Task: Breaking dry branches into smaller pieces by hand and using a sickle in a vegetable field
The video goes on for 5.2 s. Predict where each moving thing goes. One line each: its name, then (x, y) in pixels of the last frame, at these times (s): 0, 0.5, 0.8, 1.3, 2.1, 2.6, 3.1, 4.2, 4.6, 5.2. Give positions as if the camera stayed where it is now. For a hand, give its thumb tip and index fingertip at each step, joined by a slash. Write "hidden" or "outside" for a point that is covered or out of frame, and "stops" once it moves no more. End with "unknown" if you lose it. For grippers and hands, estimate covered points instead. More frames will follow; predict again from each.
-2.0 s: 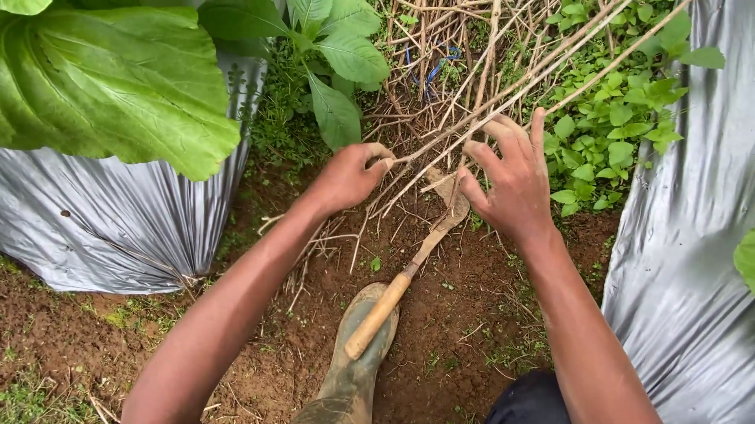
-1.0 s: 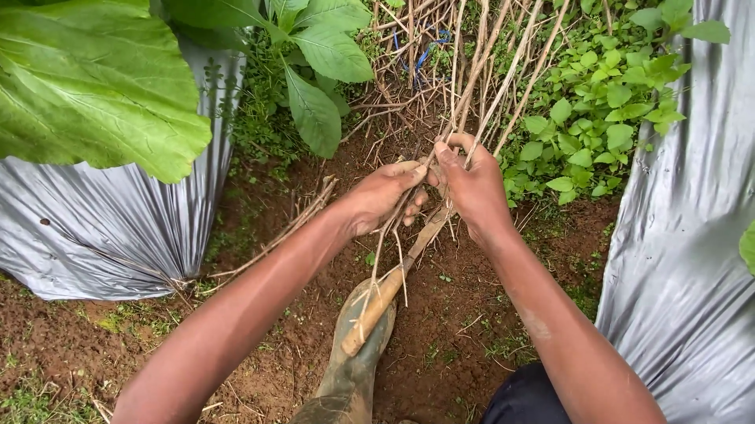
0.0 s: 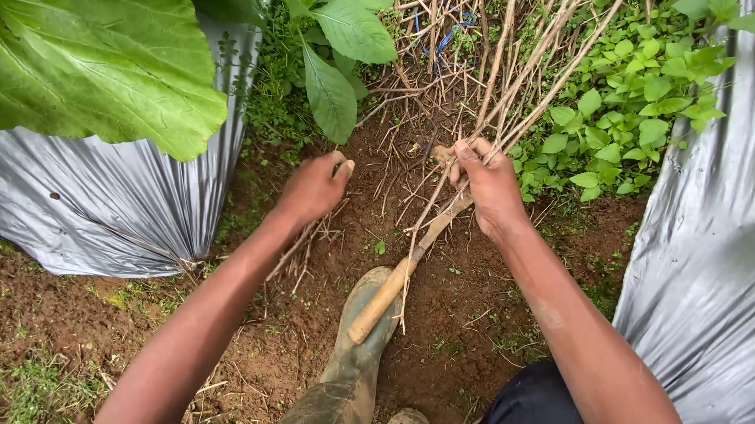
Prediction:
branched dry stalk with roots: (513, 85) (500, 88) (507, 81) (506, 85) (501, 87) (493, 83) (508, 66) (459, 66) (424, 77) (424, 77)
thin dry twig: hidden hidden hidden hidden hidden hidden hidden (427, 206) (462, 144) (372, 198)
left hand: (344, 175)/(349, 181) (412, 172)/(416, 171) (402, 190)/(413, 193) (406, 194)/(413, 190) (321, 172)/(323, 169) (408, 151)/(413, 159) (397, 156)/(404, 176) (363, 138)/(368, 127) (406, 187)/(417, 193) (356, 157)/(369, 156)
right hand: (460, 148)/(447, 147) (435, 161)/(428, 157) (455, 145)/(447, 138) (451, 148)/(435, 150) (460, 139)/(445, 151) (430, 156)/(416, 155) (469, 158)/(461, 149) (453, 161)/(436, 166) (442, 158)/(434, 155) (376, 218)/(383, 178)

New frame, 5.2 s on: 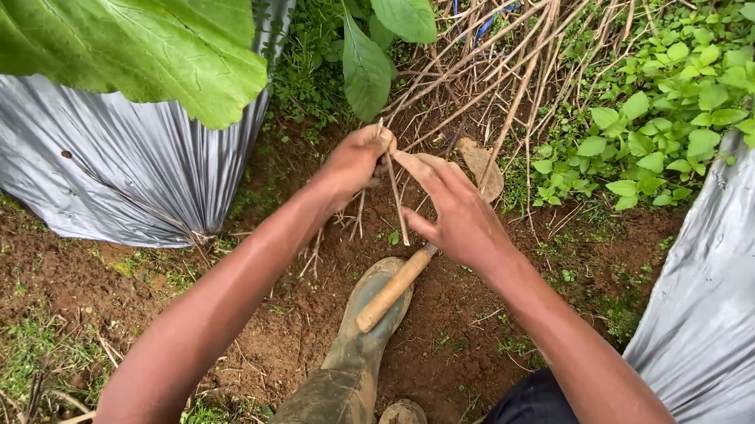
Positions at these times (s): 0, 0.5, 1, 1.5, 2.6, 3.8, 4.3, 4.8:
branched dry stalk with roots: (472, 61) (472, 61) (506, 34) (557, 68) (521, 30) (475, 66) stops
pile of short broken twigs: (336, 218) (317, 217) (335, 204) (335, 204) (335, 204) (335, 204) (321, 205) (315, 215)
thin dry twig: hidden hidden hidden (499, 170) outside (387, 108) hidden hidden
left hand: (382, 141)/(395, 142) (360, 177)/(352, 157) (410, 111)/(414, 108) (451, 177)/(458, 170) (404, 143)/(405, 125) (391, 135)/(408, 158) (354, 210)/(315, 165) (319, 229)/(325, 184)
right hand: (401, 207)/(411, 166) (446, 186)/(441, 151) (477, 174)/(469, 149) (544, 142)/(524, 130) outside (424, 221)/(413, 194) (444, 211)/(428, 192) (450, 211)/(434, 191)

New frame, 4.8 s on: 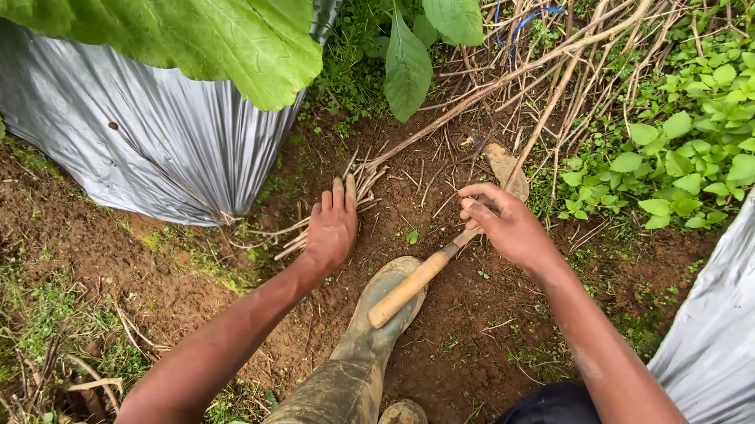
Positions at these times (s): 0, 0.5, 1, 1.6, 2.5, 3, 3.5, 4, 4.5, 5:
branched dry stalk with roots: (513, 77) (513, 77) (519, 58) (600, 87) (642, 47) (650, 41) (636, 31) (682, 30) (562, 35) (751, 36)
pile of short broken twigs: (342, 206) (350, 206) (366, 214) stops
thin dry twig: hidden hidden hidden hidden (485, 62) (430, 30) (415, 52) (499, 150) (493, 46) (440, 29)
left hand: (340, 221)/(350, 178) (398, 174)/(380, 130) (411, 120)/(403, 139) (471, 193)/(469, 174) (411, 116)/(421, 121) (377, 53)/(378, 64) (350, 94)/(337, 88) (483, 192)/(478, 164) (483, 66)/(488, 88) (465, 20)/(449, 59)
right hand: (477, 214)/(462, 193) (479, 214)/(464, 194) (480, 211)/(468, 195) (522, 171)/(504, 164) (593, 173)/(576, 163) (617, 173)/(600, 169) (619, 168)/(605, 170) (552, 263)/(534, 249) (590, 239)/(563, 247) (693, 228)/(657, 235)

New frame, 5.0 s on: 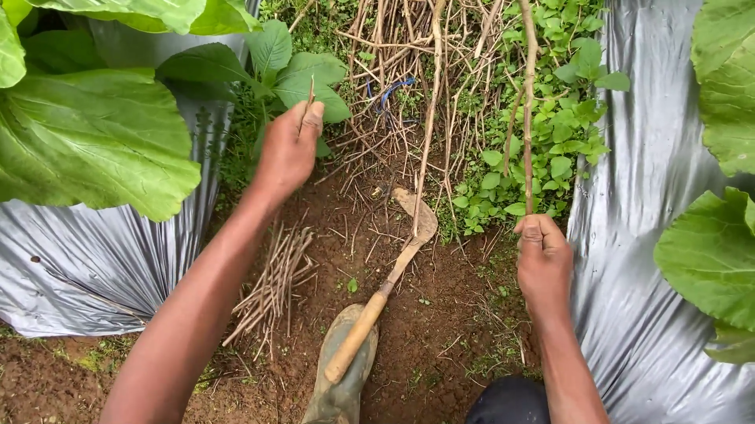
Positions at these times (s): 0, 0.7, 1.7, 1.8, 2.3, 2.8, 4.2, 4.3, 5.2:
branched dry stalk with roots: (530, 77) (456, 121) stops
pile of short broken twigs: (275, 279) (275, 279) (275, 279) (275, 279) (275, 279) (262, 286) (279, 283) (276, 287) (281, 262)
thin dry twig: (304, 118) (354, 152) (430, 230) (419, 238) (382, 262) hidden hidden hidden hidden
left hand: (320, 109)/(321, 137) (335, 82)/(330, 108) (415, 243)/(418, 242) (420, 250)/(420, 247) (391, 273)/(396, 275) (290, 266)/(269, 254) (290, 246)/(272, 260) (311, 230)/(293, 239) (402, 233)/(385, 240)
right hand: (535, 218)/(515, 231) (398, 234)/(395, 217) (446, 207)/(432, 205) (435, 214)/(421, 212) (393, 238)/(383, 229) (424, 229)/(417, 221) (431, 231)/(418, 226) (431, 231)/(418, 226) (438, 225)/(427, 227)

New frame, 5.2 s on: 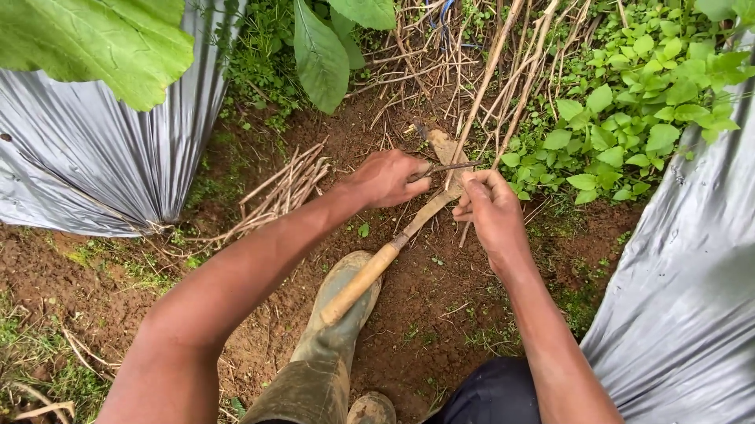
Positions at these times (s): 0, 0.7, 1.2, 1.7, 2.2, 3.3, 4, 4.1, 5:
branched dry stalk with roots: (533, 65) (533, 65) (533, 65) (533, 65) (533, 65) (477, 36) (572, 7) (552, 7) outside
long pale dry stick: (488, 73) (488, 73) (488, 73) (438, 70) (421, 69) (410, 77) (463, 66) (493, 40) (493, 40)
pile of short broken twigs: (287, 191) (282, 212) (277, 187) stops
left hand: (427, 183)/(406, 188) (285, 195)/(253, 204) (373, 175)/(358, 195) (423, 112)/(437, 137) (408, 110)/(421, 132) (388, 135)/(397, 141) (439, 135)/(436, 142) (446, 134)/(441, 130) (428, 41)/outside
right hand: (473, 182)/(459, 182) (470, 189)/(467, 195) (435, 184)/(435, 181) (378, 196)/(375, 193) (381, 207)/(370, 206) (449, 182)/(446, 182) (518, 155)/(499, 138) (520, 155)/(504, 142) (543, 157)/(551, 141)

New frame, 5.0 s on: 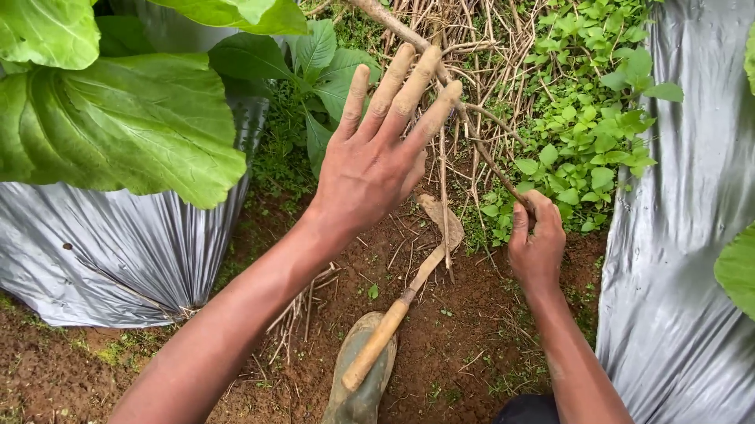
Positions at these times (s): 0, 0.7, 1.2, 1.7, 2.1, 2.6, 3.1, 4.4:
branched dry stalk with roots: (446, 80) (383, 128) (411, 122) (413, 128) (455, 138) (596, 213) (453, 201) (287, 253)
short dry stick: hidden hidden hidden hidden (525, 247) (520, 235) (514, 224) hidden
left hand: (413, 137)/(457, 83) (399, 146)/(393, 128) (436, 126)/(424, 114) (419, 122)/(414, 125) (473, 138)/(451, 145) (595, 224)/(591, 228) (460, 192)/(471, 203) (328, 265)/(318, 222)
right hand: (519, 207)/(522, 194) (491, 210)/(495, 212) (510, 207)/(505, 217) (497, 201)/(499, 213) (555, 185)/(529, 204) (546, 198)/(520, 201) (539, 200)/(519, 209) (451, 237)/(452, 234)

